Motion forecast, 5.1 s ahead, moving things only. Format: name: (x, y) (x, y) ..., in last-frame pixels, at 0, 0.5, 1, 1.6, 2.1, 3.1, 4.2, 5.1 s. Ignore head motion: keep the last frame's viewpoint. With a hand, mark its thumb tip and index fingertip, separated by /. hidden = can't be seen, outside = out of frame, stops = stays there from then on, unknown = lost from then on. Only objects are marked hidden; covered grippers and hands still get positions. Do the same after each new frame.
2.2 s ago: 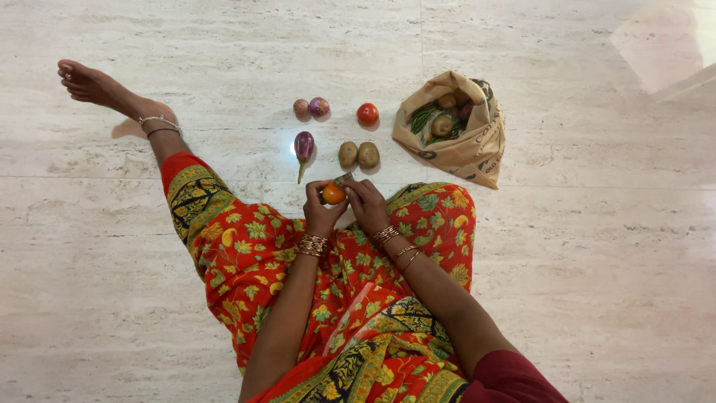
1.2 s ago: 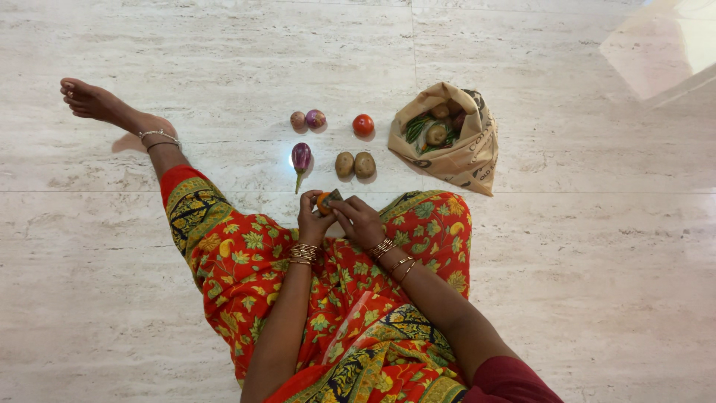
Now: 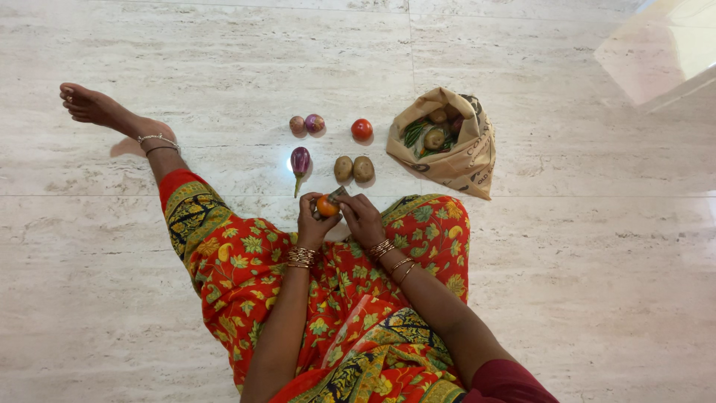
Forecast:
left hand: (340, 215)/(321, 195) (337, 213)/(323, 191) (348, 221)/(335, 195) (345, 215)/(333, 191) (335, 210)/(320, 190) (339, 211)/(326, 191) (349, 214)/(334, 192) (343, 208)/(323, 191)

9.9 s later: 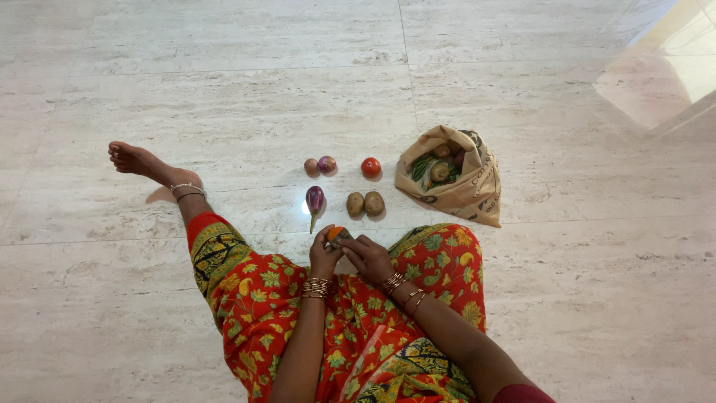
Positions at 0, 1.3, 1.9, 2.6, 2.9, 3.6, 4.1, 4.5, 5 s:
orange tomato: (336, 236) (342, 241) (344, 240) (338, 239) (345, 239) (352, 236) (343, 233) (346, 235) (348, 239)
small dark scrub pad: (342, 237) (352, 228) (352, 227) (347, 231) (352, 228) (359, 224) (348, 227) (352, 229) (356, 230)
left hand: (347, 245)/(334, 226) (355, 248)/(342, 231) (355, 249)/(341, 229) (352, 245)/(338, 228) (357, 246)/(342, 228) (364, 246)/(347, 224) (357, 241)/(340, 222) (358, 243)/(342, 224) (361, 247)/(346, 228)
right hand: (346, 250)/(342, 240) (354, 238)/(351, 228) (354, 235)/(350, 226) (350, 243)/(346, 233) (354, 240)/(351, 229) (361, 231)/(359, 222) (352, 238)/(347, 228) (352, 240)/(349, 227) (358, 236)/(355, 226)

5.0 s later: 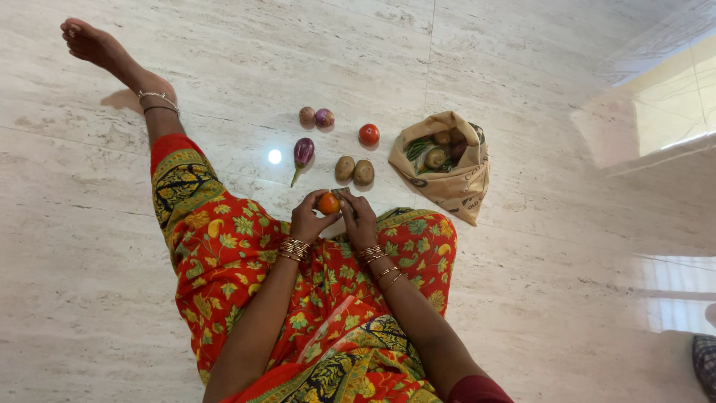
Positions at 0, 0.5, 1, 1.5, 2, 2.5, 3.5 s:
orange tomato: (328, 203) (315, 197) (323, 204) (325, 204) (314, 198) (320, 205) (308, 199)
small dark scrub pad: (341, 196) (328, 200) (336, 198) (337, 198) (323, 204) (335, 197) (322, 204)
left hand: (340, 214)/(327, 191) (325, 206)/(312, 185) (333, 214)/(321, 192) (332, 216)/(321, 192) (319, 209)/(306, 189) (330, 214)/(318, 195) (320, 208)/(303, 188)
right hand: (343, 203)/(341, 192) (328, 212)/(327, 201) (337, 208)/(335, 197) (342, 203)/(340, 195) (325, 217)/(323, 205) (336, 208)/(334, 197) (323, 216)/(322, 206)

